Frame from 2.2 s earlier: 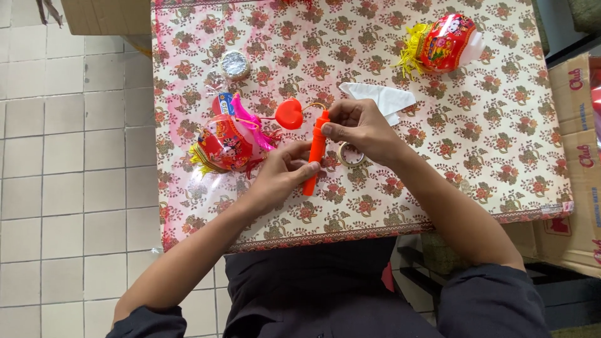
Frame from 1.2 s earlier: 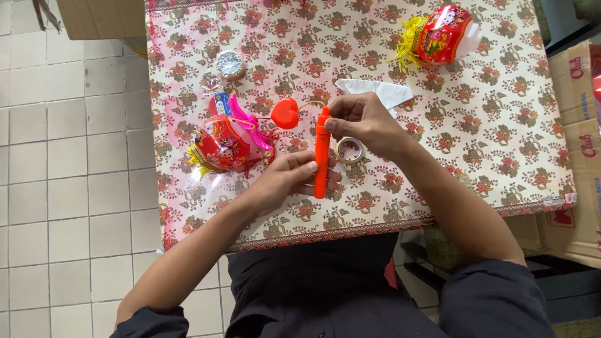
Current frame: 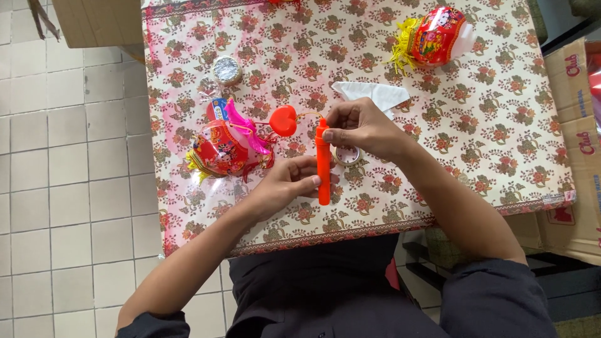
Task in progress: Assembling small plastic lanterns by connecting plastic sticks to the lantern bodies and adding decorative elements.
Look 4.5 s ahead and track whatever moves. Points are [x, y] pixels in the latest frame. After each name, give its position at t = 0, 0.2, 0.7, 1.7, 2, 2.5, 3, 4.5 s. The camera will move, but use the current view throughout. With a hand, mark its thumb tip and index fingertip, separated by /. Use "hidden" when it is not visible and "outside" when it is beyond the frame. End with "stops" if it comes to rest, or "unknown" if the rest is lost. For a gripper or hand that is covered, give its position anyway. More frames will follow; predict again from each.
orange plastic handle stick: [324, 165] [320, 166] [322, 166] [323, 164] [321, 167] [314, 163] [314, 155] [309, 166]
orange cap with wire and red heart: [284, 121] [285, 122] [285, 122] [287, 120] [286, 122] [282, 114] [281, 112] [271, 115]
left hand: [321, 178]/[332, 164] [326, 183]/[323, 164] [326, 188]/[329, 171] [326, 178]/[334, 164] [323, 178]/[332, 167] [328, 176]/[312, 164] [312, 157]/[321, 141] [314, 152]/[323, 153]
right hand: [320, 138]/[322, 137] [319, 137]/[322, 136] [320, 140]/[324, 138] [324, 135]/[325, 134] [322, 136]/[322, 137] [321, 132]/[309, 129] [319, 126]/[308, 102] [305, 139]/[297, 128]

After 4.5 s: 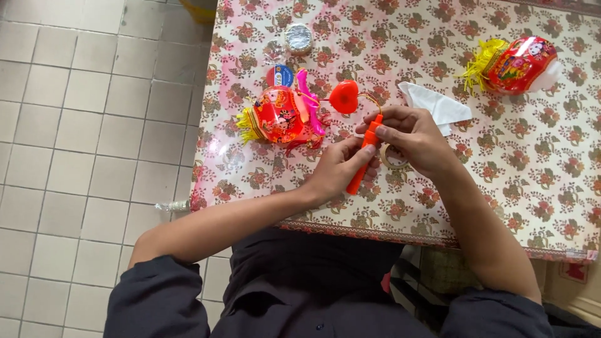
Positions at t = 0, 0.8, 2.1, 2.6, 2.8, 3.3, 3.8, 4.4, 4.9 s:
orange plastic handle stick: [363, 158] [362, 146] [368, 163] [369, 161] [368, 164] [371, 158] stops
orange cap with wire and red heart: [345, 97] [352, 107] [354, 101] [347, 94] [346, 97] [349, 100] stops
left hand: [373, 146]/[378, 149] [375, 154]/[375, 141] [385, 162]/[377, 144] [384, 162]/[373, 145] [384, 166]/[371, 148] [381, 163]/[379, 142] [379, 160]/[382, 135] [382, 163]/[380, 141] [384, 176]/[380, 140]
right hand: [372, 130]/[365, 117] [370, 139]/[379, 136] [377, 135]/[381, 131] [374, 137]/[373, 127] [372, 137]/[376, 130] [383, 131]/[383, 123] stops

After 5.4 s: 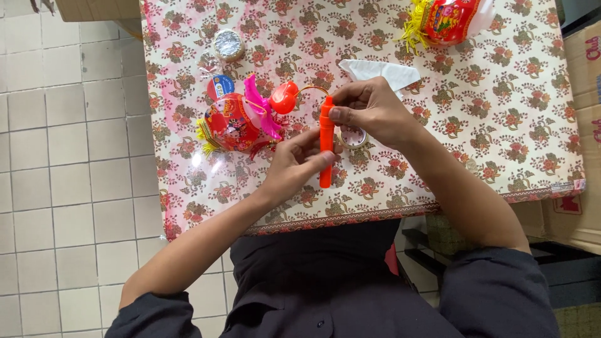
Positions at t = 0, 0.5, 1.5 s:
right hand: [326, 115]/[324, 108] [327, 116]/[325, 108] [333, 104]/[336, 81]

